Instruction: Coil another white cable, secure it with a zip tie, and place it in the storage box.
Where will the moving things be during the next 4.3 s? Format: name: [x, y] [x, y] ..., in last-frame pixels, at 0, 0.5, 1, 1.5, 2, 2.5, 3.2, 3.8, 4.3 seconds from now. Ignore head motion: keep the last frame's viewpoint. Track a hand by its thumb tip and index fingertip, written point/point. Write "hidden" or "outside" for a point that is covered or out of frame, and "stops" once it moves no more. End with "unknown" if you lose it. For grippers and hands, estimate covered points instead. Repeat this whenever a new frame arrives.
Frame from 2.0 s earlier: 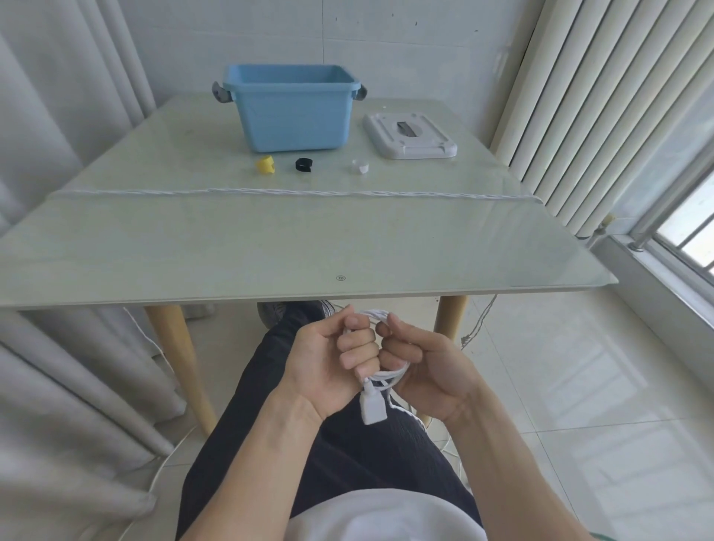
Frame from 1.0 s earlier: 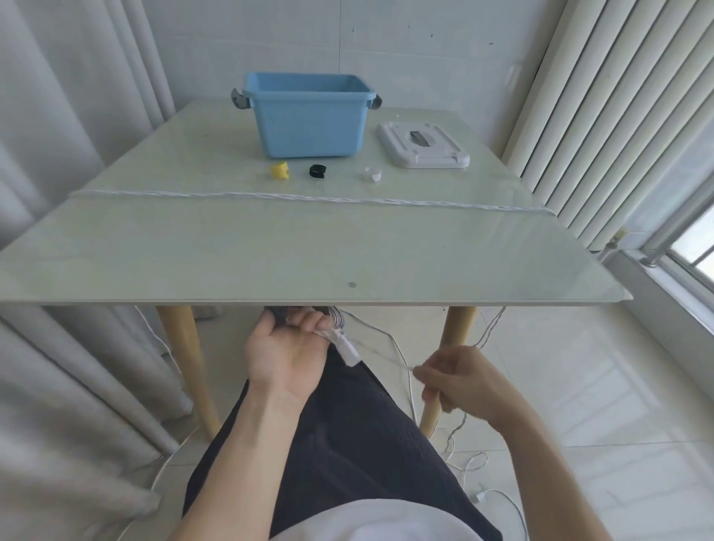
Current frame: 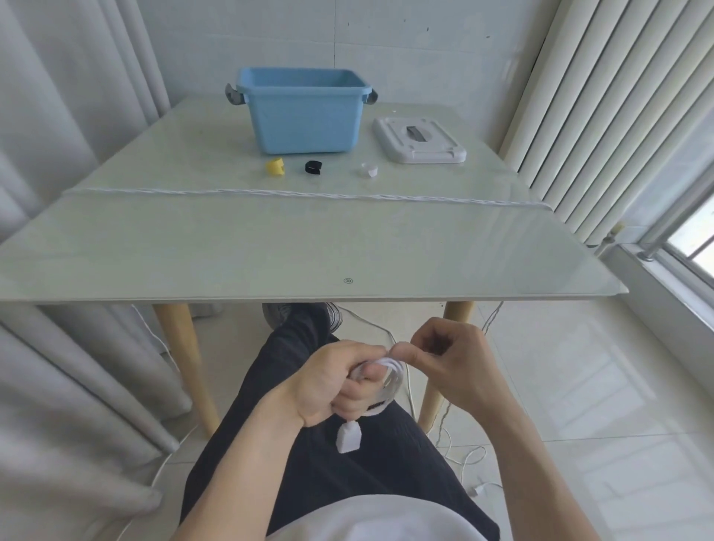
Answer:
white extension cable: [376, 385] [374, 359] [318, 357] [375, 381] [389, 373] [375, 368] [363, 355] [320, 350] [358, 373]
left hand: [384, 351]/[362, 372] [344, 323]/[330, 343] [286, 336]/[286, 341] [391, 356]/[400, 377] [373, 335]/[361, 359] [359, 325]/[347, 347] [330, 322]/[317, 338] [270, 323]/[281, 332] [365, 330]/[369, 373]
right hand: [390, 346]/[417, 358] [398, 359]/[403, 388] [395, 412]/[397, 422] [394, 352]/[408, 363] [399, 322]/[375, 365] [384, 334]/[396, 371] [374, 350]/[369, 347] [395, 395]/[400, 414] [377, 361]/[372, 366]

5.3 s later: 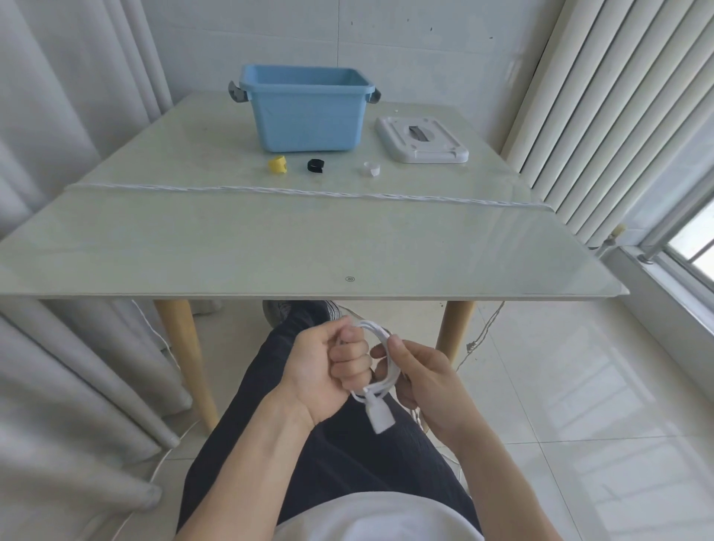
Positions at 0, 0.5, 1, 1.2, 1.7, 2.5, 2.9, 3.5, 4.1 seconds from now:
white extension cable: [379, 364] [305, 357] [336, 365] [361, 381] [388, 373] [320, 343] [300, 354] [379, 380] [367, 357]
left hand: [354, 318]/[346, 339] [259, 340]/[268, 344] [340, 327]/[350, 338] [377, 343]/[391, 374] [377, 338]/[342, 354] [282, 327]/[280, 349] [273, 326]/[276, 333] [379, 327]/[378, 381] [344, 314]/[323, 347]
right hand: [391, 335]/[375, 361] [397, 396]/[398, 398] [385, 385]/[383, 399] [390, 356]/[389, 362] [413, 327]/[406, 369] [390, 380]/[395, 402] [376, 406]/[382, 421] [386, 354]/[399, 358] [396, 347]/[384, 358]

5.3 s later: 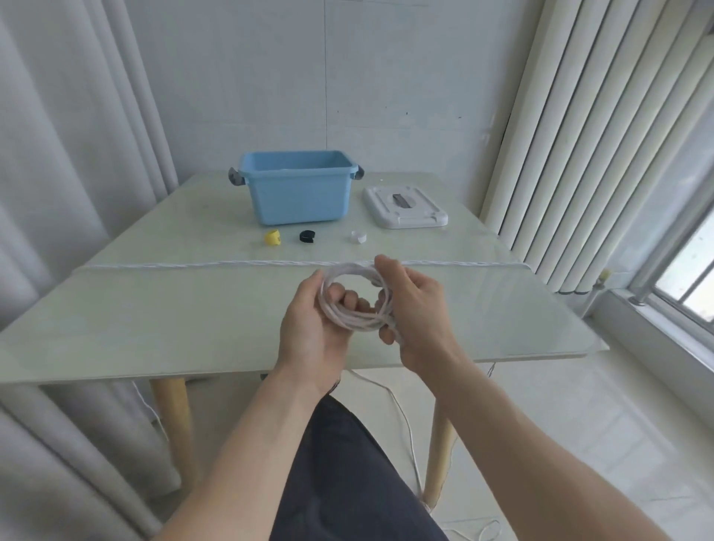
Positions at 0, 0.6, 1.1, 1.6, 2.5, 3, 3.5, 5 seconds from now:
white extension cable: [355, 301] [313, 234] [304, 206] [304, 217] [315, 167] [330, 171] [329, 173] [335, 188]
white cable tie strap: [358, 236] [358, 236] [358, 236] [362, 237] [352, 192] [343, 185] [346, 174] [338, 189]
left hand: [321, 271]/[333, 299] [284, 219]/[302, 232] [285, 188]/[280, 200] [283, 199]/[282, 214] [301, 141]/[304, 159] [327, 166]/[328, 183] [334, 172]/[328, 191] [335, 184]/[344, 179]
right hand: [374, 260]/[373, 285] [330, 237]/[322, 237] [361, 205]/[357, 209] [355, 230]/[352, 231] [341, 193]/[354, 198] [331, 180]/[331, 185] [344, 184]/[337, 175] [332, 178]/[330, 194]

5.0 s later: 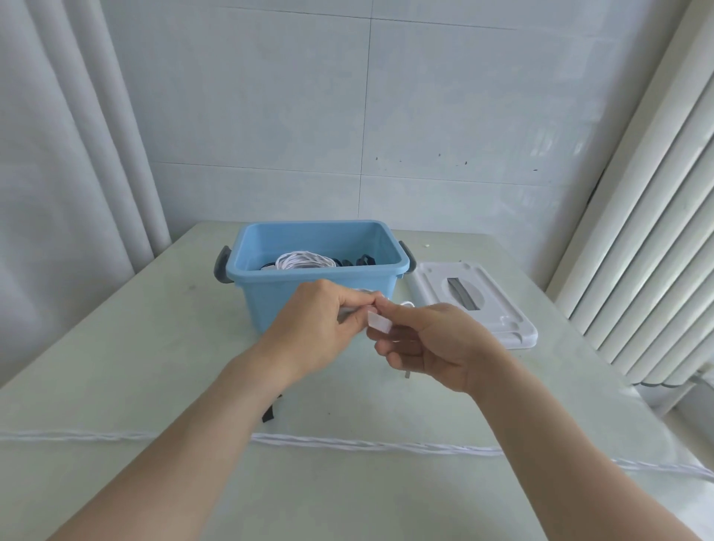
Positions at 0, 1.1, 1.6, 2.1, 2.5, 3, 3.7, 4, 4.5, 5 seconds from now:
white extension cable: [374, 312] [381, 353] [382, 360] [385, 359] [395, 348] [405, 356] [364, 364] [371, 350] [378, 355] [371, 362]
white cable tie strap: [379, 321] [394, 316] [393, 311] [393, 324] [394, 318] [402, 325] [363, 331] [362, 317] [373, 318] [375, 329]
left hand: [374, 307]/[390, 297] [387, 321]/[391, 337] [390, 329]/[394, 329] [393, 344]/[388, 325] [380, 317]/[383, 309] [378, 319]/[402, 310] [361, 332]/[355, 347] [376, 318]/[369, 332] [375, 329]/[373, 346] [377, 335]/[368, 355]
right hand: [371, 301]/[364, 323] [403, 287]/[401, 293] [410, 284]/[409, 296] [405, 309]/[397, 320] [394, 333]/[384, 343] [391, 341]/[394, 351] [377, 363]/[361, 346] [377, 326]/[375, 326] [389, 300]/[383, 307] [379, 314]/[374, 320]

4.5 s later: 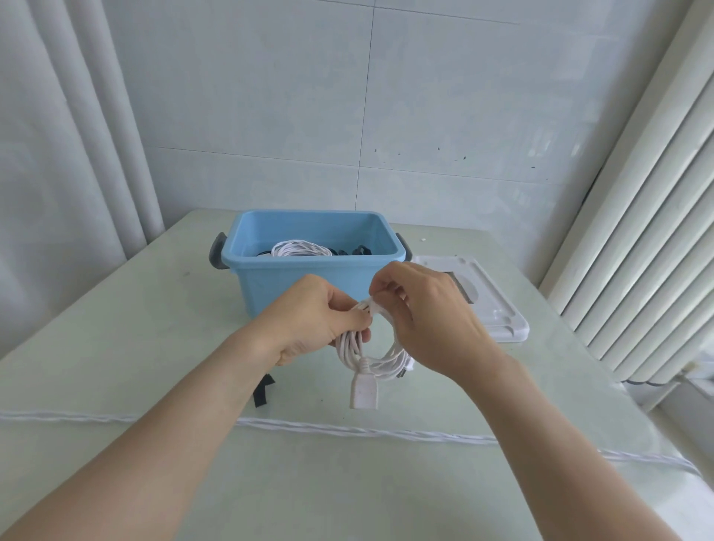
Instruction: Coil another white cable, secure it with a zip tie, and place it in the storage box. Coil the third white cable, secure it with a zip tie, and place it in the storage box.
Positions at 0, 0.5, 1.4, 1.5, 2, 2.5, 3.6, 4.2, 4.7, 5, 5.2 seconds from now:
white extension cable: [371, 344] [364, 350] [366, 333] [368, 325] [351, 232] [327, 240] [353, 247] stops
white cable tie strap: [368, 307] [370, 318] [366, 292] [366, 284] [351, 188] hidden hidden hidden hidden hidden hidden
white extension cable: [351, 432] [351, 432] [351, 432] [351, 432] [351, 432] [351, 432] [357, 408] [339, 412] [320, 409] [322, 426] [318, 428]
left hand: [370, 318]/[367, 335] [371, 324]/[362, 342] [368, 284]/[386, 298] [366, 276]/[384, 292] [296, 212]/[321, 219] [268, 250]/[283, 243] [344, 392]/[353, 403] [205, 481]/[156, 481] outside/[16, 498] outside [57, 530]/outside
right hand: [384, 289]/[378, 296] [374, 303]/[369, 308] [368, 264]/[376, 286] [372, 261]/[371, 282] [363, 176]/[370, 216] [357, 230]/[360, 225] [343, 439]/[354, 441] [429, 487]/[495, 483] [520, 488]/[573, 498] [519, 498]/[590, 536] [481, 519]/[520, 501]

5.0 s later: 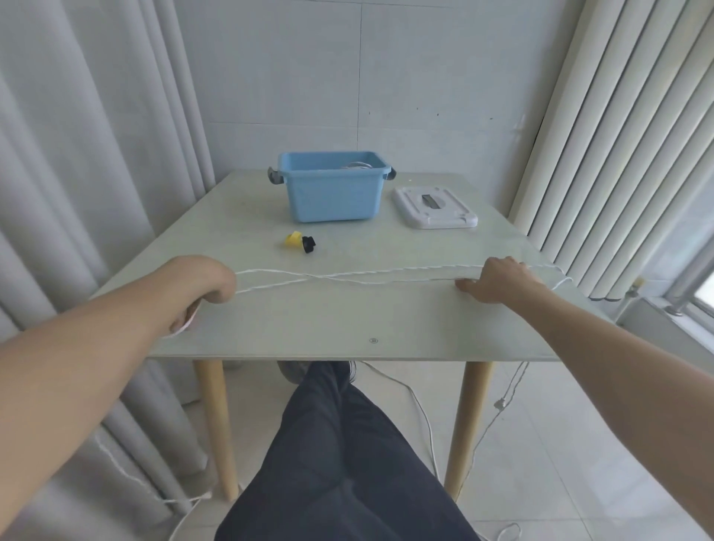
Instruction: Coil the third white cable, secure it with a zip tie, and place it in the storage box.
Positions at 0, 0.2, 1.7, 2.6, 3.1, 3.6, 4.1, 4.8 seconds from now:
white extension cable: [346, 276] [343, 281] [385, 267] [438, 278] [463, 293] [403, 248] [387, 312] [386, 417]
left hand: [219, 280]/[198, 309] [230, 279]/[197, 303] [335, 254]/[327, 284] [429, 281]/[434, 303] [404, 327]/[377, 355] [360, 265]/[381, 271] [312, 267]/[323, 253] [393, 324]/[415, 324]
right hand: [455, 278]/[490, 287] [434, 286]/[458, 285] [480, 282]/[508, 303] [443, 274]/[458, 312] [566, 215]/[562, 265] [446, 300]/[443, 287] [443, 338]/[440, 348] [404, 428]/[396, 437]

